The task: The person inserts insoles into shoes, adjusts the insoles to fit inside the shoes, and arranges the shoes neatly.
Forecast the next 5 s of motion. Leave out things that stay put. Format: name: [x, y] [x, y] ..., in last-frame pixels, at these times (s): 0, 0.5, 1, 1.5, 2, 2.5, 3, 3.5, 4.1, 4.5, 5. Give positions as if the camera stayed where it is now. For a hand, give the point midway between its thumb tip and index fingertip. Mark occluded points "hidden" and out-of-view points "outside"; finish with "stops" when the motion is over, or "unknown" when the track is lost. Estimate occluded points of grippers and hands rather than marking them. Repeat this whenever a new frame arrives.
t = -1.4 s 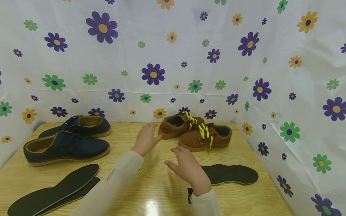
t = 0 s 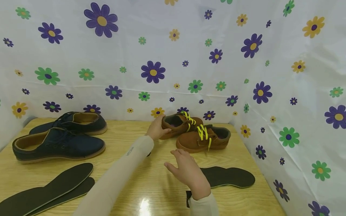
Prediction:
brown shoe with yellow laces: [180, 124] [180, 124] [180, 124] [180, 124] [178, 125] [176, 127] [174, 128] [170, 131] [164, 134] [161, 137] [159, 140]
left hand: [163, 121] [164, 122] [163, 122] [162, 123] [161, 125] [158, 127] [156, 132] [154, 136] [153, 144] [153, 147] [152, 152]

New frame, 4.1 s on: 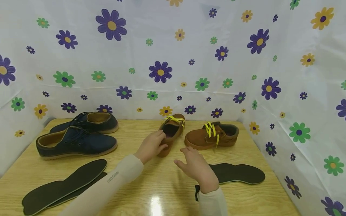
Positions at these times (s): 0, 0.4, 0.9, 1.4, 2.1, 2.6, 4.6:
brown shoe with yellow laces: [172, 131] [169, 134] [167, 137] [164, 141] [162, 145] [160, 148] [159, 152]
left hand: [162, 141] [161, 144] [161, 149] [160, 155] [159, 162] [160, 165] [157, 169]
right hand: [172, 153] [172, 153] [175, 151] [179, 150] [185, 149] [185, 149] [240, 169]

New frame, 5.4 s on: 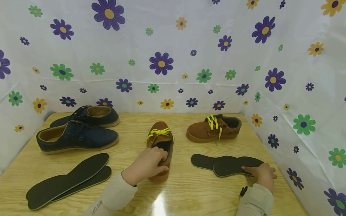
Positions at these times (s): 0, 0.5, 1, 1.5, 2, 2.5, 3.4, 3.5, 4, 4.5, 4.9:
brown shoe with yellow laces: [161, 146] [161, 146] [160, 147] [159, 147] [158, 147] [155, 149] [149, 157] stops
black insole: [240, 166] [240, 165] [241, 164] [238, 156] [231, 142] [204, 136] [172, 147] [170, 146] [157, 133] [147, 126] [146, 127]
left hand: [159, 163] [159, 163] [158, 164] [158, 164] [157, 164] [161, 152] [165, 148] [164, 147] [154, 135] [146, 130] [145, 130]

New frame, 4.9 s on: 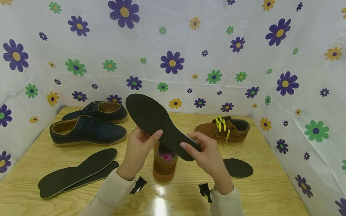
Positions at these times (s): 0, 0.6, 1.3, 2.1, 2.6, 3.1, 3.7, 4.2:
brown shoe with yellow laces: [165, 155] [165, 155] [165, 155] [165, 155] [165, 155] [165, 155] [168, 149] [166, 149]
black insole: [159, 125] [175, 127] [171, 140] [175, 138] [177, 141] [182, 137] [204, 124] [187, 153]
left hand: [156, 128] [139, 112] [159, 132] [164, 134] [167, 138] [168, 131] [160, 140] [160, 136]
right hand: [177, 141] [189, 137] [186, 144] [170, 140] [170, 139] [179, 137] [196, 128] [183, 147]

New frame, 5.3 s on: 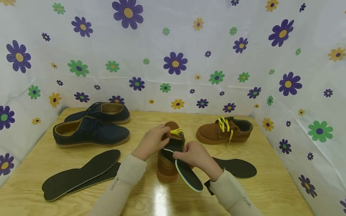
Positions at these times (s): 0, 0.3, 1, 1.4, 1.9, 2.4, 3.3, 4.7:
black insole: [181, 162] [179, 161] [176, 158] [176, 159] [173, 160] [173, 156] [173, 152] [171, 148]
right hand: [175, 154] [173, 152] [169, 148] [168, 145] [165, 149] [166, 167] [170, 161] [167, 152]

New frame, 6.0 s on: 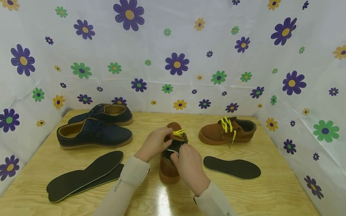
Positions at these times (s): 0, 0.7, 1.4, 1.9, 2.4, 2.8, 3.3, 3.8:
right hand: [172, 154] [170, 152] [167, 148] [166, 151] [165, 155] stops

